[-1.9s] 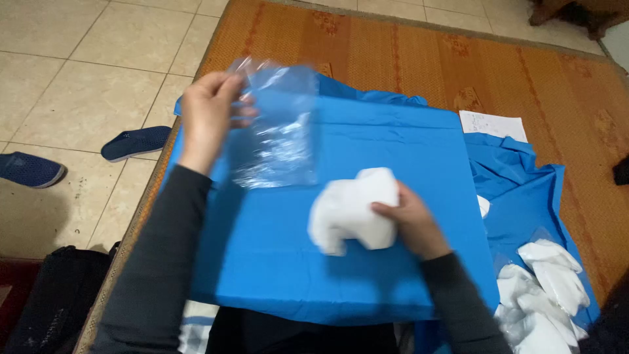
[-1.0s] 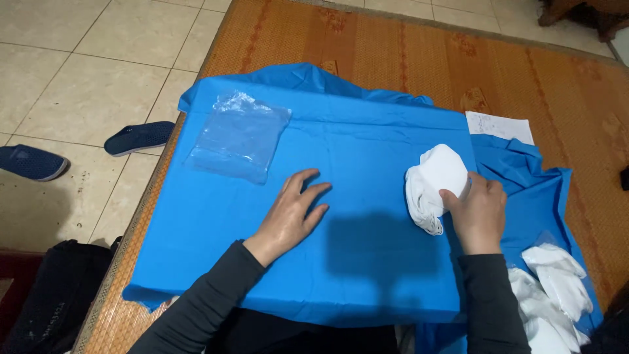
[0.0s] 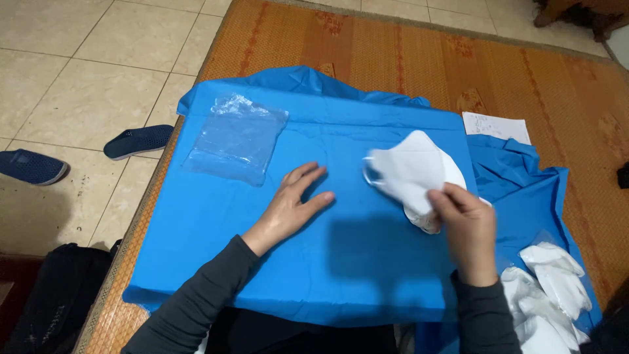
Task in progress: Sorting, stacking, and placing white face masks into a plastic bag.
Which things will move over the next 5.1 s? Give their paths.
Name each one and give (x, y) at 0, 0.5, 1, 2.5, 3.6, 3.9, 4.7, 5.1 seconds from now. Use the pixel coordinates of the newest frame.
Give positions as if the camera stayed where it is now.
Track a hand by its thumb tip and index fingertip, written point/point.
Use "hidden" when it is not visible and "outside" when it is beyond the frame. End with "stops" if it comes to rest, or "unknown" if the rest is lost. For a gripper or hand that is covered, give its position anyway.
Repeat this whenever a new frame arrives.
white face mask: (409, 171) (349, 181) (347, 182) (360, 213) (360, 213) (360, 213) hidden hidden
white face mask: hidden hidden hidden hidden (367, 176) (353, 179) (345, 185) (347, 187)
left hand: (333, 200)/(325, 172) (303, 183)/(313, 175) (299, 183)/(313, 176) (310, 184)/(305, 163) (329, 198)/(325, 158) (306, 182)/(311, 168) (308, 189)/(307, 174) (310, 183)/(303, 172)
right hand: (433, 191)/(433, 186) (373, 194)/(376, 171) (369, 195)/(364, 183) (443, 195)/(467, 175) (396, 194)/(400, 179) (379, 189)/(387, 169) (376, 190)/(378, 169) (438, 194)/(465, 170)

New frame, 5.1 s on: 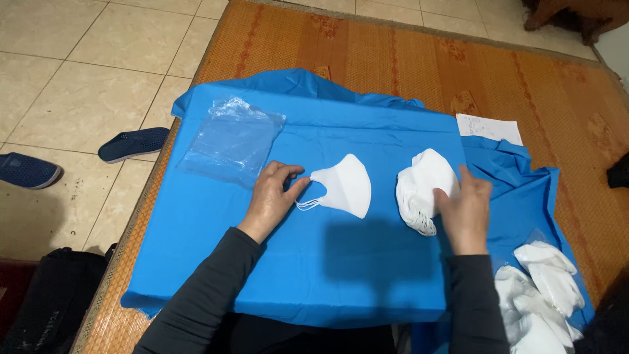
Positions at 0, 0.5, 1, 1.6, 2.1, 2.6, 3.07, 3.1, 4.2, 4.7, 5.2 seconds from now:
white face mask: hidden hidden (411, 169) (351, 178) (347, 181) (345, 185) (345, 185) (345, 185) (345, 185) (345, 185) hidden
white face mask: hidden hidden hidden hidden hidden hidden hidden hidden (391, 171) (353, 176) (347, 182)
left hand: (308, 182)/(302, 172) (307, 181)/(303, 173) (313, 179)/(310, 166) (308, 182)/(315, 165) (303, 183)/(311, 173) (309, 185)/(307, 169) (305, 176)/(304, 166) (305, 176)/(304, 166) (317, 185)/(315, 152) (300, 175)/(307, 161) (303, 186)/(308, 172)
right hand: (436, 192)/(463, 168) (436, 192)/(462, 171) (438, 181)/(441, 171) (376, 188)/(378, 166) (372, 189)/(365, 178) (400, 190)/(397, 176) (443, 195)/(469, 178) (442, 196)/(467, 179) (423, 189)/(427, 178) (377, 190)/(386, 169) (369, 193)/(368, 175)

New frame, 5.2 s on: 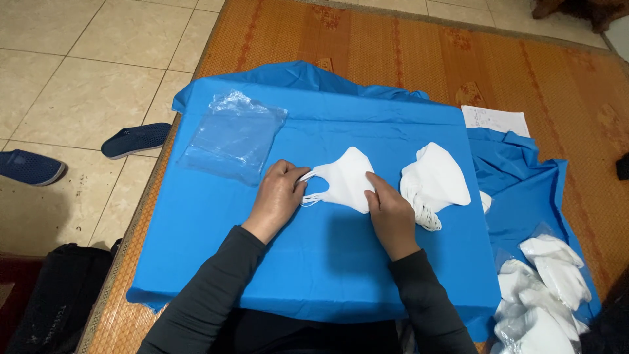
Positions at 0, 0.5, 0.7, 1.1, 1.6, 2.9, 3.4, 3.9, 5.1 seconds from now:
left hand: (303, 185)/(308, 170) (302, 182)/(305, 171) (306, 182)/(305, 167) (309, 172)/(303, 165) (308, 169)/(302, 164) (304, 185)/(311, 169) (302, 182)/(309, 172) (310, 174)/(306, 162) (288, 157)/(302, 161)
right hand: (370, 192)/(368, 173) (370, 193)/(368, 178) (392, 188)/(394, 174) (439, 188)/(471, 169) (444, 187)/(463, 173) (372, 192)/(370, 172) (374, 194)/(366, 179) (444, 189)/(462, 170) (441, 195)/(462, 172)

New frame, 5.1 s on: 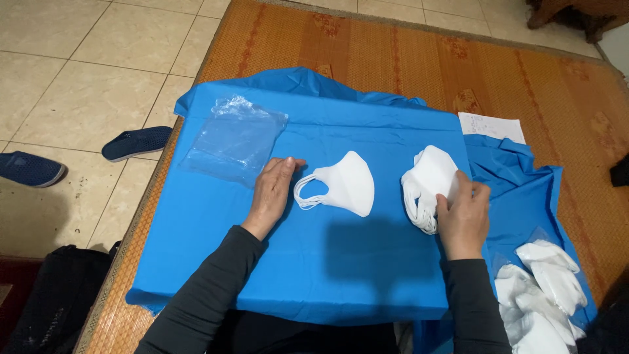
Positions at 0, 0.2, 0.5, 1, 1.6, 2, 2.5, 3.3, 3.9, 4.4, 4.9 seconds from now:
white face mask: hidden (435, 177) (401, 172) (358, 175) (348, 181) (347, 182) (349, 184) (349, 184) (349, 184) hidden hidden
white face mask: hidden hidden hidden hidden hidden hidden hidden (435, 175) (357, 171) (351, 179) (349, 181)
left hand: (289, 157)/(303, 161) (297, 163)/(306, 163) (310, 175)/(318, 157) (306, 174)/(310, 158) (304, 184)/(311, 172) (305, 185)/(309, 173) (298, 162)/(302, 166) (299, 164)/(303, 165) (302, 172)/(303, 150) (305, 181)/(310, 168) (302, 184)/(310, 173)
right hand: (440, 196)/(461, 173) (451, 192)/(457, 184) (430, 186)/(436, 178) (384, 188)/(393, 166) (370, 193)/(364, 180) (373, 194)/(365, 182) (441, 190)/(454, 171) (456, 185)/(461, 182) (381, 193)/(390, 166) (374, 193)/(379, 170) (372, 195)/(364, 180)

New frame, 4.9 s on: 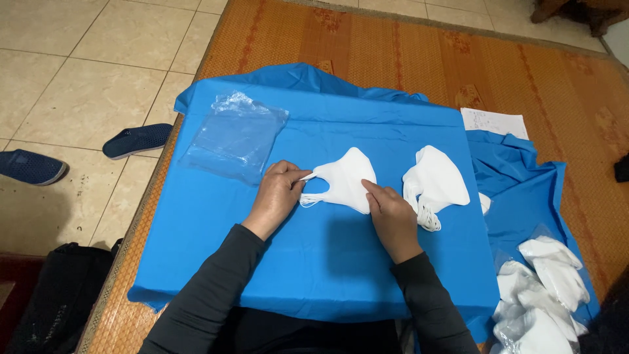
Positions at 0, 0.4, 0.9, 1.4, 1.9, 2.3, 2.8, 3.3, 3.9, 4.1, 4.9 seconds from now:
white face mask: hidden hidden hidden hidden (391, 172) (356, 172) (347, 178) stops
left hand: (302, 184)/(310, 173) (312, 175)/(306, 165) (287, 156)/(300, 161) (287, 156)/(299, 161) (304, 174)/(315, 153) (307, 172)/(306, 151) (308, 180)/(310, 165) (303, 183)/(312, 170) (307, 173)/(304, 162) (294, 161)/(299, 160) (281, 155)/(295, 159)
right hand: (372, 195)/(364, 180) (419, 186)/(422, 170) (440, 194)/(465, 176) (443, 195)/(462, 174) (422, 187)/(425, 179) (381, 188)/(389, 167) (371, 190)/(370, 170) (371, 192)/(365, 178) (392, 189)/(392, 175) (432, 187)/(436, 173) (437, 195)/(460, 176)

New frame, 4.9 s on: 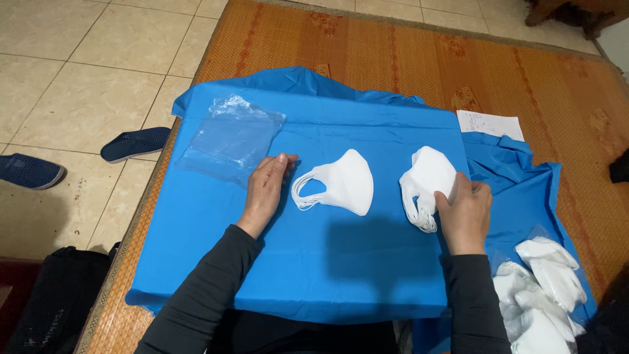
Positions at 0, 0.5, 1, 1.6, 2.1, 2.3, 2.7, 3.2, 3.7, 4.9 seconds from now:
white face mask: hidden (425, 165) (357, 172) (357, 173) (350, 179) stops
left hand: (281, 154)/(295, 158) (291, 160)/(300, 156) (316, 182)/(314, 153) (304, 173)/(307, 156) (306, 185)/(311, 166) (304, 184)/(313, 170) (309, 187)/(309, 169) (292, 158)/(301, 161) (289, 156)/(299, 161) (310, 176)/(312, 160)
right hand: (437, 195)/(460, 176) (450, 178)/(455, 172) (377, 192)/(381, 170) (381, 189)/(392, 164) (370, 192)/(369, 171) (370, 192)/(364, 177) (374, 196)/(370, 180) (439, 197)/(465, 174) (439, 196)/(460, 173) (382, 187)/(391, 166)

